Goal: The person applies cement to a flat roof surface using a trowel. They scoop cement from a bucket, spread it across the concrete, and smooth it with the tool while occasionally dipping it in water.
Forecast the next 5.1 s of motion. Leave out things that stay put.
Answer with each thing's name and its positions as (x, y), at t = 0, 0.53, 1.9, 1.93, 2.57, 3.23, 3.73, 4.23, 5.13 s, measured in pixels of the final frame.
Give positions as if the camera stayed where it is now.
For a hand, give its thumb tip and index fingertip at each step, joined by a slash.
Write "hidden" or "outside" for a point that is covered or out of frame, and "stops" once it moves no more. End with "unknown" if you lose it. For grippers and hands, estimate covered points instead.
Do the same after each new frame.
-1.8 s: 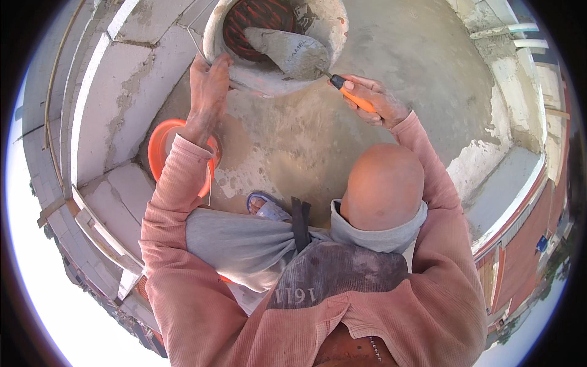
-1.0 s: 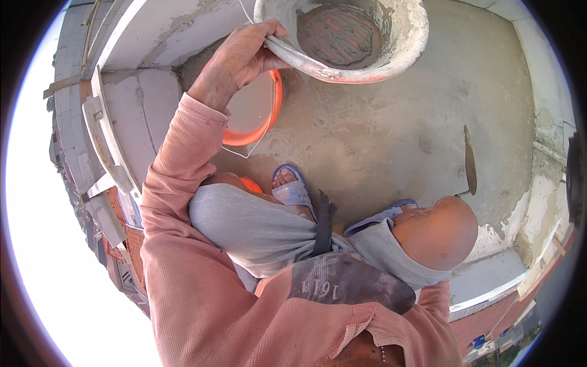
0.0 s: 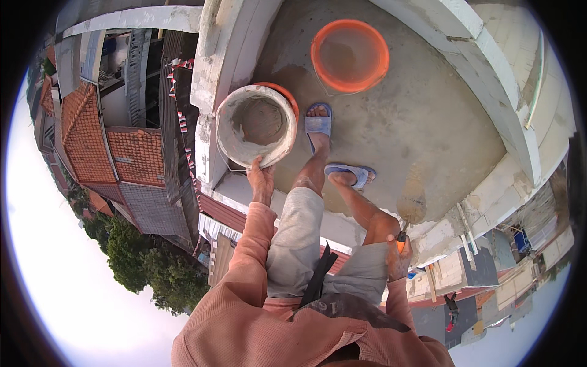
trowel with orange and black handle: (410, 216) (435, 214) (492, 120) (494, 121) (497, 120) (497, 119) (491, 119) (493, 109) (488, 117)
cement-coated orange bucket: (257, 126) (261, 117) hidden hidden hidden outside outside outside outside
empty orange bucket: (280, 99) (280, 99) outside outside outside outside outside outside outside
left hand: (257, 156)/(256, 152) (270, 138)/(274, 139) unknown
right hand: (391, 235)/(394, 242) (404, 255)/(404, 264) (498, 153)/(483, 167) (499, 153)/(484, 166) (500, 159)/(496, 162) (504, 150)/(495, 162) (495, 150)/(489, 169) (501, 141)/(494, 162) (484, 162)/(486, 153)

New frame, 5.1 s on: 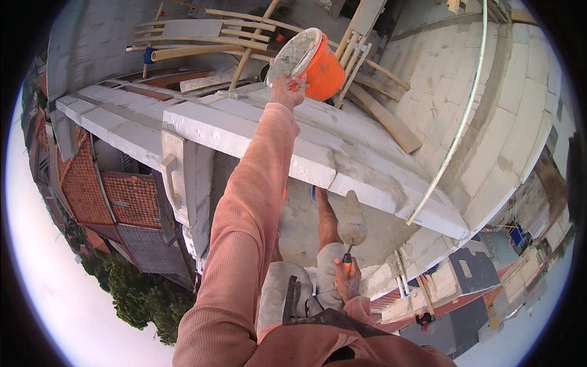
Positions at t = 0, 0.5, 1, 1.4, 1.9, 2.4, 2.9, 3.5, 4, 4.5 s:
trowel with orange and black handle: (351, 231) (342, 231) (336, 243) (293, 240) (298, 242) (334, 218) (318, 243) (262, 226) (291, 241) (241, 217)
left hand: (282, 67)/(295, 75) (156, 131)/(197, 101) (302, 299)/(308, 295) (342, 296)/(339, 288) (339, 294)/(339, 286) (359, 275)/(366, 274) (363, 278)/(370, 274) (366, 278)/(371, 274) unknown
right hand: (334, 267)/(338, 261) (334, 259)/(342, 263) (333, 261)/(350, 258) (310, 262)/(319, 249) (301, 243)/(299, 233) (327, 213)/(324, 208) (318, 241)/(316, 234) (269, 225)/(266, 218) (291, 239)/(290, 232) (247, 217)/(246, 209)

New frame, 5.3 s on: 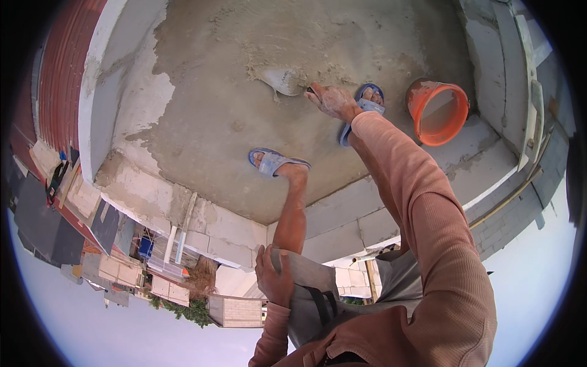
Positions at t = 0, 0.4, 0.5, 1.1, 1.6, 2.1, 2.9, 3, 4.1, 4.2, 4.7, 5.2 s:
trowel with orange and black handle: (287, 83) (307, 72) (349, 60) (257, 101) (231, 66) outside (238, 72) (219, 97) (177, 138) (170, 125) (198, 153) (225, 178)
right hand: (310, 95)/(317, 87) (323, 98)/(330, 91) (350, 87)/(358, 84) (279, 116)/(287, 108) (248, 76)/(259, 72) (325, 5)/(337, 9) (249, 90)/(259, 85) (231, 115)/(239, 108) (191, 141)/(195, 132) (179, 128)/(184, 119) (179, 102)/(182, 95) (235, 171)/(236, 169)

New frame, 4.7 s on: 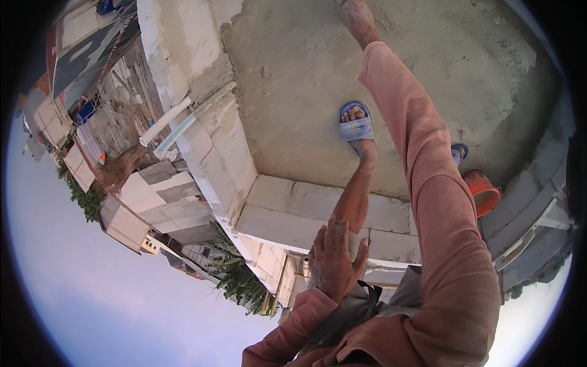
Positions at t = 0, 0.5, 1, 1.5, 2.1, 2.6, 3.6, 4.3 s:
trowel with orange and black handle: (289, 56) (280, 103) (314, 43) (471, 120) (488, 91) (503, 125) (417, 164) (461, 130)
orange water bucket with wire handle: (482, 195) (482, 195) (482, 195) (482, 195) (482, 195) (482, 195) (476, 201) (527, 198)
left hand: (358, 246)/(340, 223) (363, 246)/(345, 225) (365, 247)/(350, 226) (357, 242)/(344, 225) (410, 240)/(397, 216) (497, 254)/(521, 209) (488, 192)/(480, 180) (548, 192)/(547, 191)
right hand: (338, 1)/outside (301, 106)/(300, 104) (326, 70)/(332, 63) (459, 130)/(456, 136) (485, 106)/(477, 107) (501, 117)/(494, 115) (416, 171)/(399, 166) (450, 140)/(444, 140)

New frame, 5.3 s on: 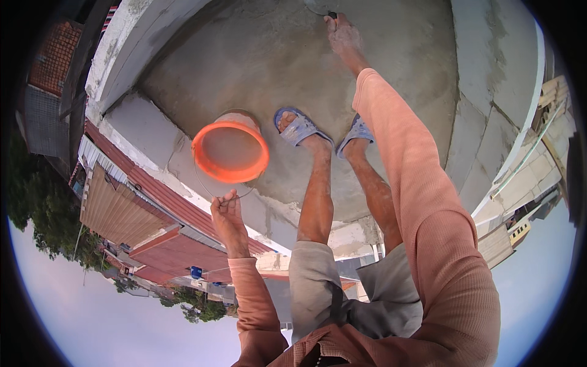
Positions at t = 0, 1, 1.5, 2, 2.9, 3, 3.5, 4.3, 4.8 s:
trowel with orange and black handle: (322, 7) (209, 55) (329, 22) (396, 131) (403, 120) (401, 144) (329, 146) (342, 50) (310, 187)
orange water bucket with wire handle: (231, 150) (226, 153) (232, 150) (249, 150) (461, 123) (473, 122) (413, 85) (354, 53) (359, 68)
left hand: (212, 200)/(220, 201) (214, 205)/(222, 201) (212, 204)/(221, 201) (200, 197)/(212, 205) (383, 203)/(380, 233) (445, 147)/(421, 190) (403, 23)/(389, 69) outside/(313, 25) (397, 26)/(377, 52)
right hand: (323, 21)/(331, 22) (217, 75)/(226, 70) (328, 44)/(338, 44) (387, 130)/(383, 136) (393, 138)/(393, 139) (390, 155)/(387, 156) (317, 144)/(311, 146) (331, 76)/(329, 80) (306, 184)/(299, 179)

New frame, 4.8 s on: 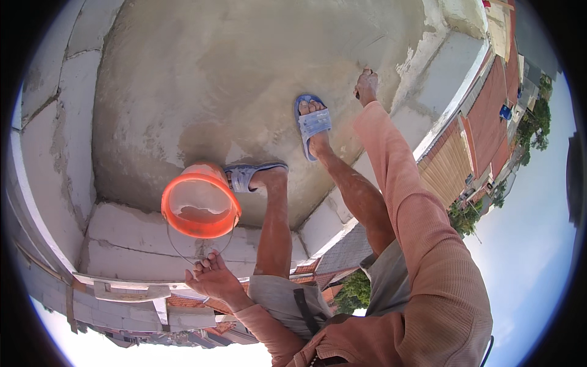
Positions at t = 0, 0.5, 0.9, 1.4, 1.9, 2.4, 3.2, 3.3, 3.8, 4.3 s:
trowel with orange and black handle: (369, 57) (282, 5) (367, 65) (329, 71) (387, 70) (362, 58) (303, 39) (317, 33) (340, 25) (402, 32)
orange water bucket with wire handle: (201, 204) (207, 181) (223, 163) (228, 156) (225, 159) (232, 156) (222, 159) (219, 159) (188, 131) (163, 114)
left hand: (186, 270)/(201, 269) (179, 253)/(197, 251) (182, 237)/(202, 237) (184, 227)/(204, 231) (184, 231)/(204, 233) (187, 221)/(207, 226) (176, 231)/(197, 235) (170, 230)/(191, 236) (111, 233)/(136, 228) (77, 215)/(108, 214)
right hand: (364, 65)/(360, 73) (299, 17)/(304, 16) (363, 79)/(358, 83) (342, 92)/(341, 96) (387, 82)/(381, 86) (366, 36)/(363, 39) (318, 57)/(324, 62) (327, 51)/(334, 58) (348, 47)/(346, 50) (395, 36)/(389, 39)

